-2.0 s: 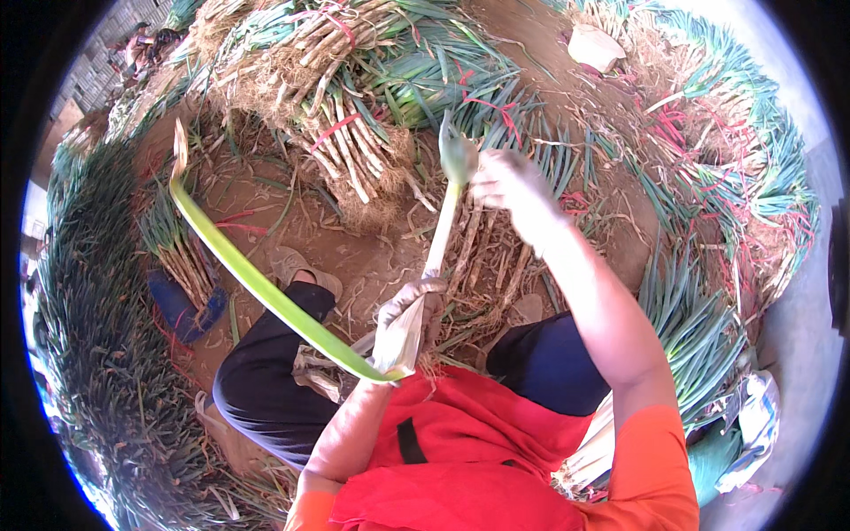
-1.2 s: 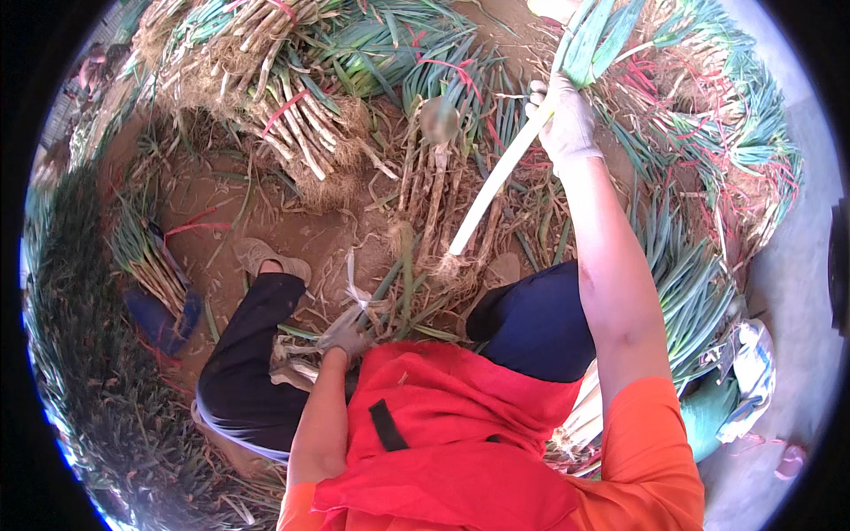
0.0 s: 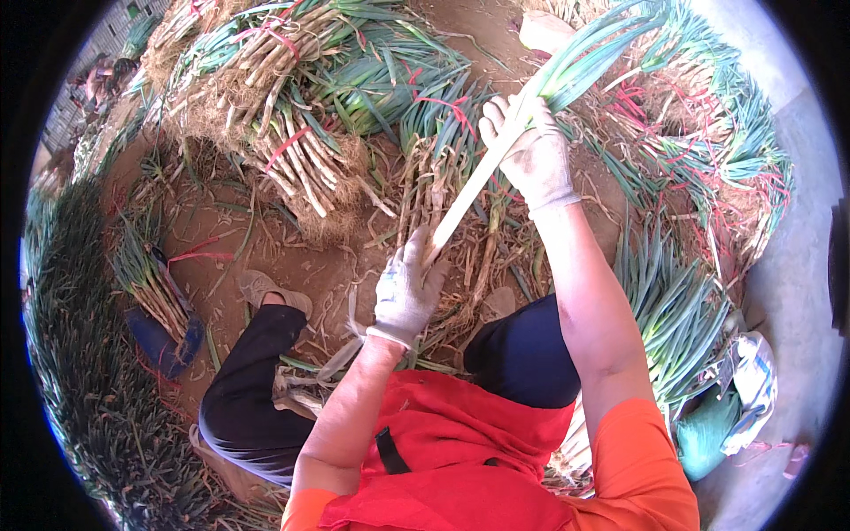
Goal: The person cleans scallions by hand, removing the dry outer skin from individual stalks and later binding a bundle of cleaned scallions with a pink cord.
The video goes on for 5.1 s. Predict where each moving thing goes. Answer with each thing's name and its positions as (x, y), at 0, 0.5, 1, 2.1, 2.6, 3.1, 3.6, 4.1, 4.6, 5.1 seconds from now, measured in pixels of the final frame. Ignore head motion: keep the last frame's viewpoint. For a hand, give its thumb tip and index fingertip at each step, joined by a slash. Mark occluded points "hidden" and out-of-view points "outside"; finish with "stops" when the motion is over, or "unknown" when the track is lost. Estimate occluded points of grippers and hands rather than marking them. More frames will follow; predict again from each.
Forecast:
thick scallion with white stalk: (505, 141) (465, 166) (476, 182) (505, 197) (492, 199) (526, 188) (606, 209) (659, 401) (644, 401) (644, 401)
left hand: (437, 260)/(422, 230) (456, 144)/(457, 143) (426, 241)/(428, 230) (435, 303)/(457, 293) (462, 314)/(465, 293) (398, 369)/(396, 354) (401, 349)/(401, 339) (386, 363)/(387, 361) (373, 360)/(372, 359) (391, 356)/(389, 356)
right hand: (539, 100)/(516, 98) (498, 106)/(479, 98) (507, 121)/(496, 114) (551, 115)/(535, 112) (511, 131)/(508, 139) (545, 132)/(539, 137) (646, 142)/(635, 141) (652, 395)/(664, 394) (585, 434)/(582, 435) (525, 474)/(523, 468)

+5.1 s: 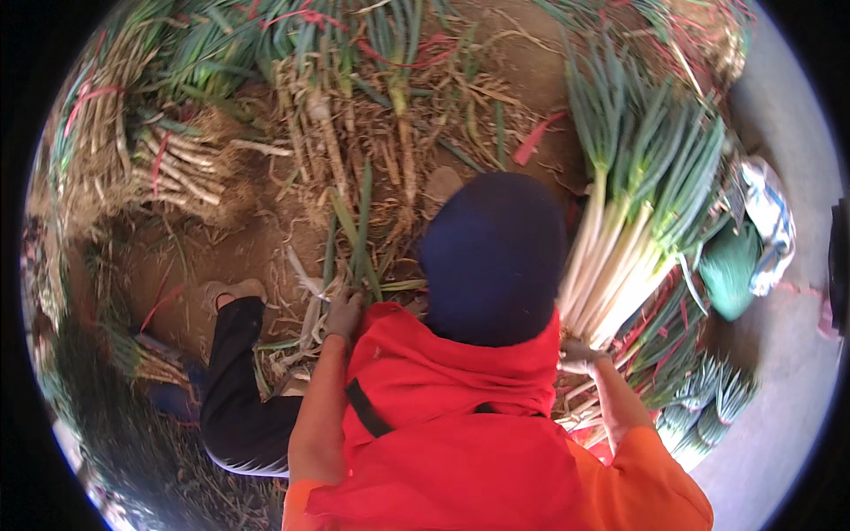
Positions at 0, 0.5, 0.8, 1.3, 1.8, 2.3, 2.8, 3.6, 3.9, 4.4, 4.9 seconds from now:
long scallion with fanned green leaves: (401, 113) (401, 113) (404, 81) (329, 169) (321, 213) (318, 102) (373, 69) (320, 69) (283, 143) (260, 144) (372, 55)
left hand: (357, 295)/(358, 293) (418, 209)/(406, 199) (423, 180)/(431, 183) (304, 332)/(324, 329) (297, 487)/(310, 455) (314, 241)/(300, 214) (357, 275)/(354, 271) (351, 256)/(335, 241) (299, 232)/(296, 209) (294, 324)/(300, 311) (368, 299)/(372, 288)
right hand: (549, 363)/(546, 354) (567, 349)/(570, 346) (558, 326)/(560, 324) (495, 218)/(488, 213) (335, 106)/(320, 141) (274, 7)/(246, 39) outside (309, 5)/(307, 25) (291, 331)/(303, 329) (319, 48)/(320, 84) outside

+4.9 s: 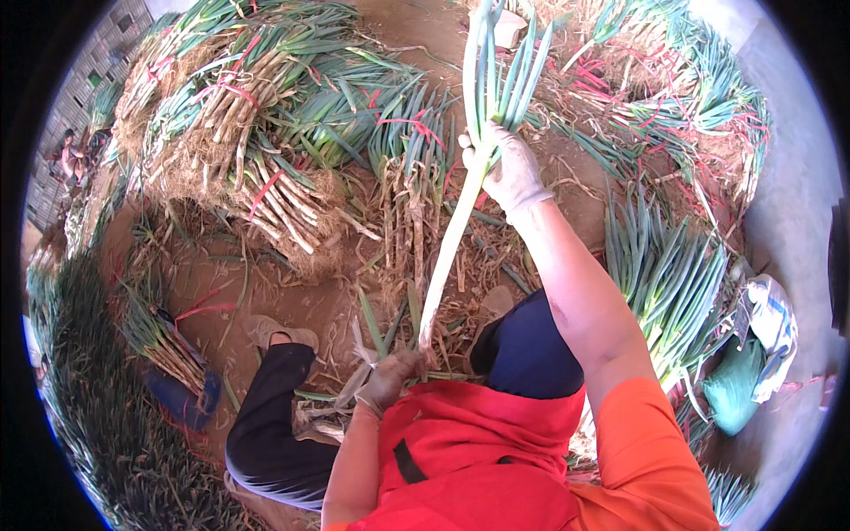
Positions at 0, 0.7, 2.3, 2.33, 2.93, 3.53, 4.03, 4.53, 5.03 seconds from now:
long scallion with fanned green leaves: (473, 183) (443, 175) (503, 166) (510, 167) (498, 166) (483, 172) (482, 182) (475, 184) (476, 189)
left hand: (422, 373)/(427, 366) (424, 310)/(421, 313) (393, 401)/(394, 401) (388, 390)/(393, 392) (368, 319)/(355, 320) (437, 254)/(447, 249) (449, 253)/(448, 248) (451, 259)/(449, 251) (415, 253)/(422, 253)
right hand: (491, 123)/(484, 118) (460, 135)/(450, 143) (516, 105)/(506, 109) (518, 106)/(508, 110) (495, 115)/(484, 115) (487, 105)/(465, 101) (485, 107)/(447, 102) (472, 112)/(427, 110) (473, 113)/(429, 110)

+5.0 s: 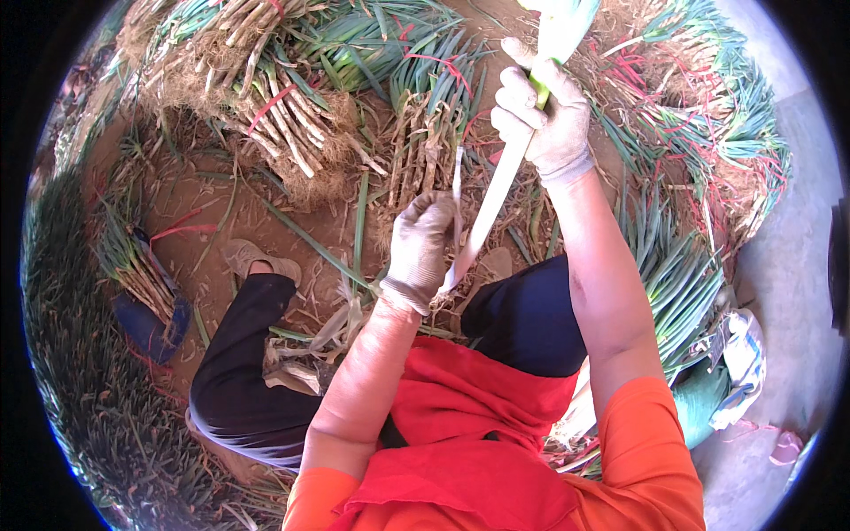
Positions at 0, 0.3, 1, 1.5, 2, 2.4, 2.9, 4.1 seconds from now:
long scallion with fanned green leaves: (519, 142) (530, 140) (473, 134) (553, 107) (631, 342) (611, 320) (611, 320) hidden
knotted pink plastic cord: (494, 154) (494, 154) (494, 154) (494, 154) (494, 154) (494, 154) (494, 154) (499, 116)
left hand: (443, 195)/(451, 197) (419, 301)/(418, 295) (458, 234)/(459, 240) (368, 321)/(363, 318) (382, 330)/(382, 326) (382, 328)/(381, 323) (400, 279)/(400, 259) (443, 206)/(437, 172)
right hand: (553, 62)/(506, 44) (565, 66)/(531, 51) (457, 124)/(456, 127) (606, 84)/(605, 79) (639, 331)/(637, 333) (602, 354)/(607, 359) (612, 326)/(615, 323) (510, 174)/(507, 171)

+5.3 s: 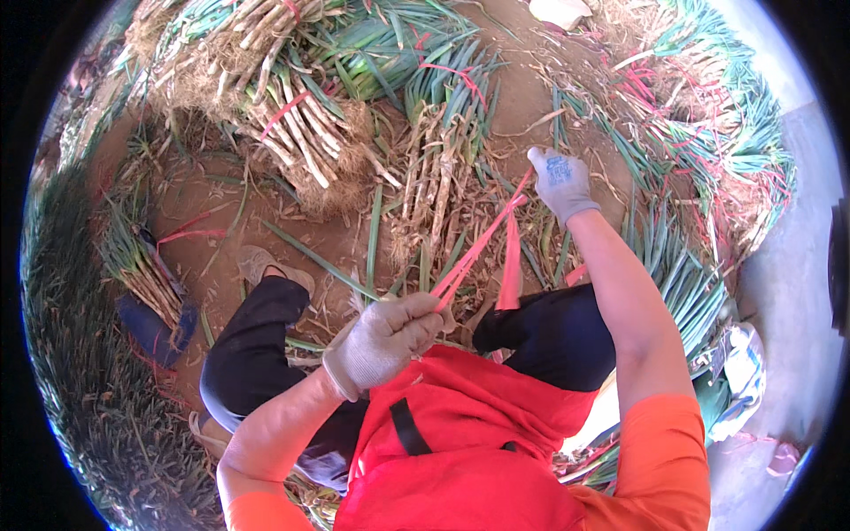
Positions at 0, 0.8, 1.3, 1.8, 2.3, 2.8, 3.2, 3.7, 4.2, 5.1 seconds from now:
knotted pink plastic cord: (489, 236) (451, 237) (437, 242) (455, 248) (455, 239) (456, 250) (496, 166) (512, 283) (684, 359) (586, 476)
long pink plastic cord: (460, 74) (460, 74) (460, 74) (460, 74) (457, 85) (482, 98) (487, 140) (450, 138) (724, 290) (599, 474)
left hand: (437, 321)/(446, 326) (345, 301)/(348, 301) (372, 208)/(373, 202) (444, 232)/(451, 210) (449, 232)/(454, 210) (447, 229)/(451, 208) (484, 164)/(489, 142) (471, 143)/(490, 142) (490, 221)/(499, 216) (384, 309)/(384, 303)
right hand: (545, 169)/(540, 160) (522, 191)/(516, 196) (553, 218)/(555, 216) (476, 97)/(488, 95) (470, 107)/(475, 114) (537, 186)/(540, 186) (519, 275)/(525, 277) (513, 269)/(485, 224) (717, 375)/(718, 372) (646, 412)/(650, 407)

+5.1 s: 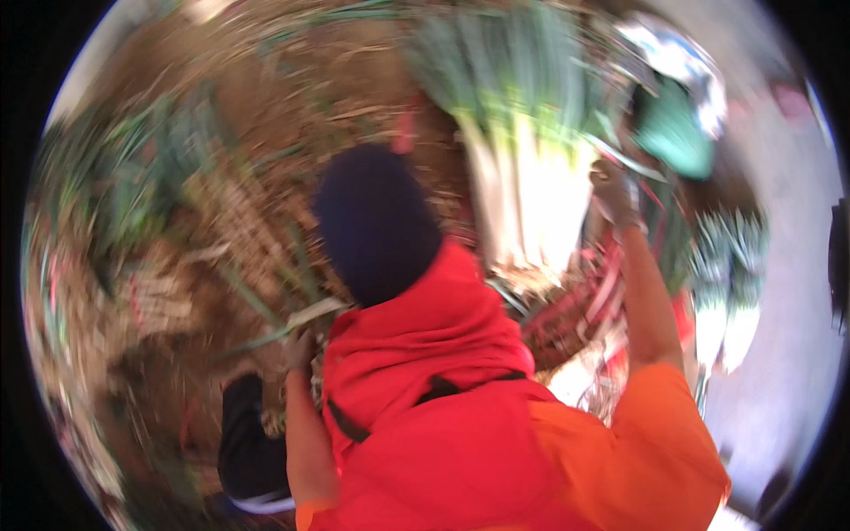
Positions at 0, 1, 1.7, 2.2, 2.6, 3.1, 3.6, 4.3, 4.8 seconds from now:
slender scallion with ragged dry skin: (239, 185) (239, 185) (230, 217) (211, 237) (230, 179) (224, 191) (229, 169) (238, 154) (246, 138)
left hand: (309, 329)/(309, 323) (311, 239)/(296, 242) (241, 284)/(246, 270) (240, 396)/(240, 356) (275, 341)/(263, 324) (162, 216)/(166, 207) (191, 223)/(199, 221) (300, 343)/(291, 344) (267, 286)/(260, 274)
right hand: (590, 176)/(591, 167) (274, 188)/(259, 173) (235, 188)/(224, 174) (198, 191)/(211, 198) (145, 152)/(142, 164) (144, 176)/(143, 180) (151, 151)/(154, 162) (146, 143)/(156, 150) (177, 107)/(180, 116)

